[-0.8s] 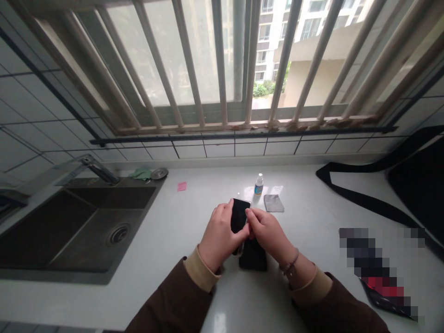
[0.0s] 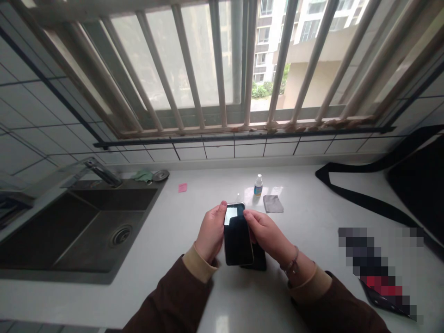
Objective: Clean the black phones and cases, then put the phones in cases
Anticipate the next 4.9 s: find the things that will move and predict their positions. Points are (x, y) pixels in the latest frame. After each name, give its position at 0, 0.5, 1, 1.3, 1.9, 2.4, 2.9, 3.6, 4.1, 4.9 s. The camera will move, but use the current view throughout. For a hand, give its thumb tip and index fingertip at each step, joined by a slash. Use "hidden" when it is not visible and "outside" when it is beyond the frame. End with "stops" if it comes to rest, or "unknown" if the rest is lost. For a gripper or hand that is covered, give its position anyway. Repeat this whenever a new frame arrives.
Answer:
smaller black phone with light edge: (237, 235) (225, 215) (229, 212) (228, 205) (224, 210) (221, 230) (221, 232) stops
larger black phone: (257, 252) (257, 252) (257, 252) (257, 252) (257, 252) (251, 242) stops
small spray bottle with blue label: (258, 186) (258, 186) (258, 186) (258, 186) (258, 186) (258, 186) (258, 186) (256, 186) (222, 201) (219, 205)
left hand: (228, 202)/(235, 210) (204, 196)/(213, 201) (207, 196)/(215, 201) (205, 196)/(213, 200) (200, 197)/(209, 201) (219, 202)/(220, 211) (228, 215)/(217, 209) (228, 219)/(217, 216) (230, 208)/(219, 194) (224, 205)/(223, 207)
right hand: (243, 210)/(245, 227) (242, 214)/(244, 242) (250, 205)/(250, 231) (234, 221)/(234, 240) (238, 215)/(236, 234) (245, 216)/(246, 210) (239, 230)/(240, 217) (257, 177)/(257, 173) (219, 195)/(221, 190) (228, 190)/(232, 187)

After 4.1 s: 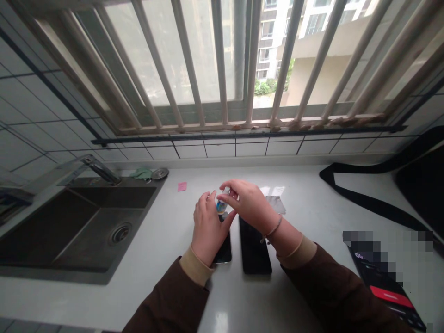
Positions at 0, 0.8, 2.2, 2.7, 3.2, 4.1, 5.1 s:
small spray bottle with blue label: (222, 203) (219, 206) (217, 191) (217, 193) stops
gray cleaning cloth: (277, 204) (277, 204) (277, 204) (276, 207) (248, 197) stops
left hand: (231, 209)/(219, 194) (224, 206)/(223, 208) (224, 192)/(223, 189) (224, 195)/(222, 193) (229, 200)/(217, 188) (227, 201)/(224, 197) (229, 204)/(225, 195)
right hand: (219, 196)/(221, 191) (228, 190)/(233, 187) (276, 188)/(272, 184) (279, 202)/(277, 203) (250, 193)/(247, 191) (249, 191)/(246, 190) (248, 192)/(247, 182)

